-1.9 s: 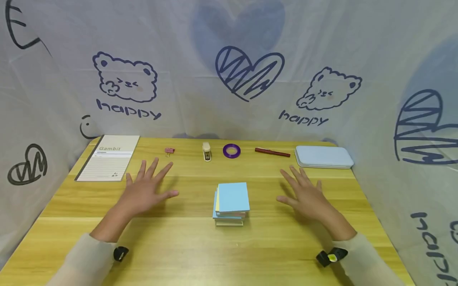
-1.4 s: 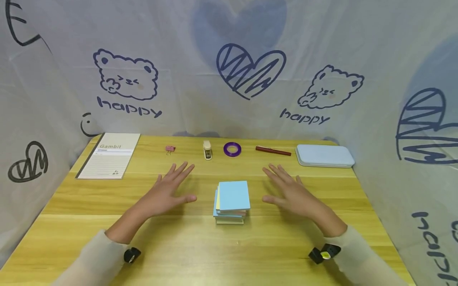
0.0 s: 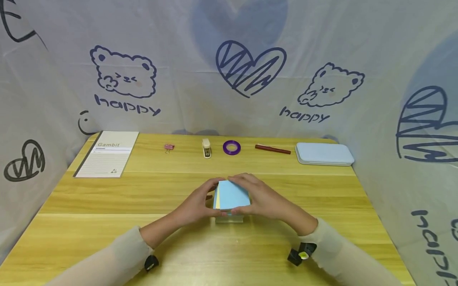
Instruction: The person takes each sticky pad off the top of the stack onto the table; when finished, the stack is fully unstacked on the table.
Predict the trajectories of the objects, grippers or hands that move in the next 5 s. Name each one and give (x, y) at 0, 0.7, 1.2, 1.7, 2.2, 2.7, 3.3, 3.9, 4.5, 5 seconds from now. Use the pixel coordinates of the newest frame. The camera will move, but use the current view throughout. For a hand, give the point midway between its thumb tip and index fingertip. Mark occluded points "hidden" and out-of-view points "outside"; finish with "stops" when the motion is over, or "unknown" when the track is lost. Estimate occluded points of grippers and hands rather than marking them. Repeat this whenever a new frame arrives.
blue sticky pad: (234, 195) (255, 164) (259, 169) stops
yellow sticky pad: hidden (231, 196) (231, 196) (231, 196) (231, 196) (231, 196) (254, 183) (285, 172) stops
right hand: (228, 192) (249, 163) (252, 167) (250, 166) (236, 184) (230, 194) (250, 181) (279, 169) (279, 172) (271, 171)

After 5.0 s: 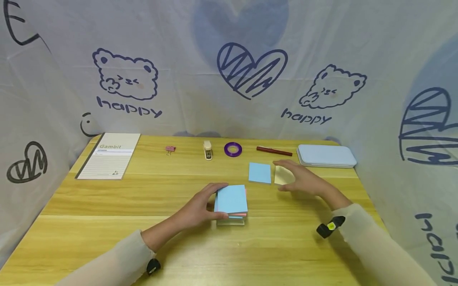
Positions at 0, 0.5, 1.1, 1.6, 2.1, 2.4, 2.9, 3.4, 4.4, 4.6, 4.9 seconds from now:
blue sticky pad: (232, 199) (232, 199) (232, 199) (238, 197) (285, 184) (308, 179) (313, 181) stops
right hand: (272, 173) (242, 190) (231, 196) (237, 194) (281, 182) (303, 178) (308, 180) (299, 177) (234, 198) stops

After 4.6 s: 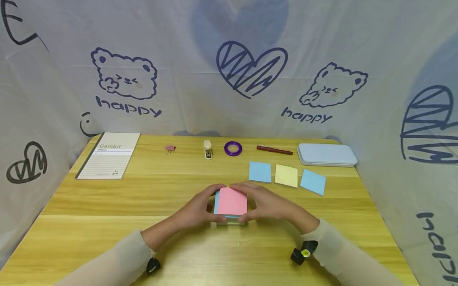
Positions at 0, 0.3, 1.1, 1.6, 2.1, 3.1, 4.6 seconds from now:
pink sticky pad: (233, 200) (234, 200) (262, 194) (263, 200) (267, 202) stops
blue sticky pad: hidden hidden (229, 203) (229, 203) (229, 203) (229, 204) (291, 206)
right hand: (232, 199) (233, 198) (258, 191) (259, 198) (256, 194) (230, 201) (286, 202)

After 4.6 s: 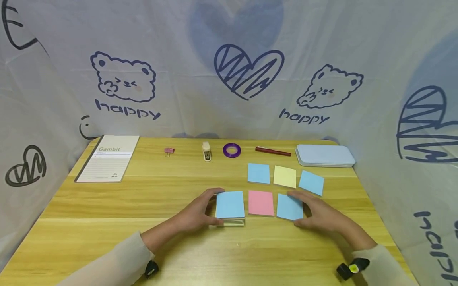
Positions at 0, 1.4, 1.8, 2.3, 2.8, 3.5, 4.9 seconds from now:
blue sticky pad: (230, 204) (230, 204) (245, 201) (290, 204) (319, 211) (318, 214) (319, 215)
right hand: (285, 203) (230, 202) (244, 198) (285, 201) (312, 207) (308, 208) (230, 203)

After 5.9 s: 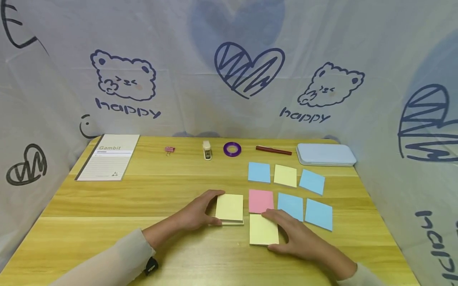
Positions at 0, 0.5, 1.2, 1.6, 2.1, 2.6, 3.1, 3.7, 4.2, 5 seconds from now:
yellow sticky pad: (229, 207) (229, 207) (229, 207) (229, 207) (231, 206) (260, 214) (290, 234) (291, 237) (289, 243) (289, 243)
right hand: (261, 225) (259, 230) (235, 204) (231, 205) (232, 204) (260, 211) (287, 230) (287, 229) (252, 204) (233, 207)

